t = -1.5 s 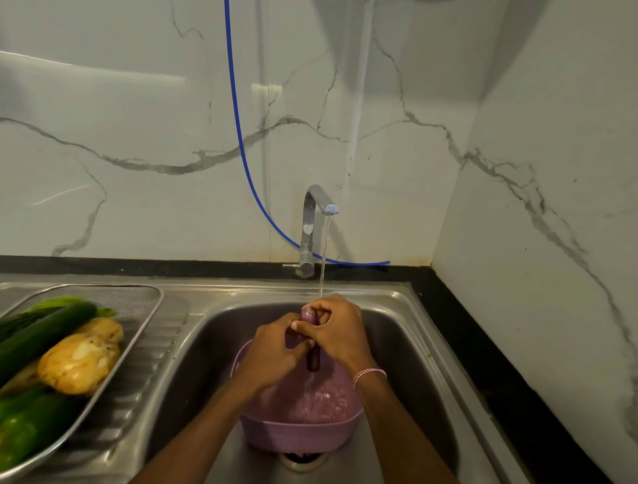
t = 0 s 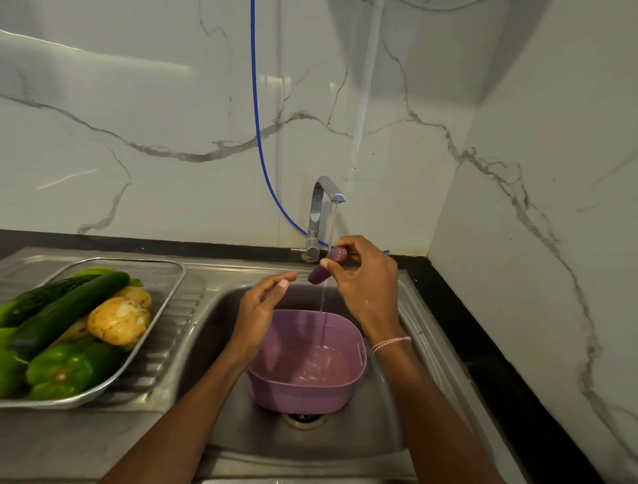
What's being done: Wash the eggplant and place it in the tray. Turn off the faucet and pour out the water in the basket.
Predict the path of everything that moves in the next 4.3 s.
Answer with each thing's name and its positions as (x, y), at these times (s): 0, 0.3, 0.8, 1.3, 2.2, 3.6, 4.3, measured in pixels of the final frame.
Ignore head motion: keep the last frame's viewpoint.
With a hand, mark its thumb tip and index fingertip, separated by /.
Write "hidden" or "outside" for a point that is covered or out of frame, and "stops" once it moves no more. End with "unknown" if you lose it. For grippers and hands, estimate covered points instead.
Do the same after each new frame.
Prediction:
small purple eggplant: (328, 265) (314, 334) (299, 298) (151, 273) (161, 295) stops
left hand: (283, 283)/(294, 274) (280, 301)/(288, 293) (288, 306)/(289, 291) (154, 284)/(142, 259) (103, 264)/(110, 256) (263, 336)/(253, 325) (277, 304)/(277, 296)
right hand: (326, 261)/(336, 251) (319, 324)/(315, 313) (299, 300)/(306, 280) (165, 252)/(173, 241) (146, 269)/(158, 266) (345, 335)/(352, 323) (307, 252)/(316, 238)

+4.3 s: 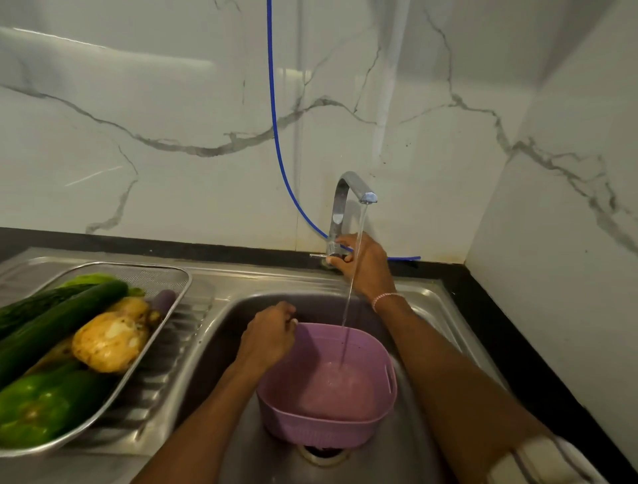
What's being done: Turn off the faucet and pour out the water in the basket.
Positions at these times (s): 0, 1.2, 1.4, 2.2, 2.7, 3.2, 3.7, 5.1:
pink plastic basket: (328, 385) (326, 386) (325, 385) (336, 361) (345, 322) (351, 316) (355, 332) (505, 287)
chrome faucet handle: (323, 256) (335, 251) stops
left hand: (293, 318)/(293, 307) (280, 330)/(277, 318) (258, 351)/(257, 345) (258, 348)/(257, 344) (265, 345)/(257, 330) (247, 335)/(245, 320) (270, 348)/(264, 326) (474, 311)/(446, 272)
right hand: (328, 258)/(339, 243) (368, 350)/(369, 338) (384, 371)/(382, 358) (393, 351)/(407, 336) (388, 350)/(413, 310) (397, 335)/(440, 282) (400, 358)/(421, 303) (491, 288)/(525, 275)

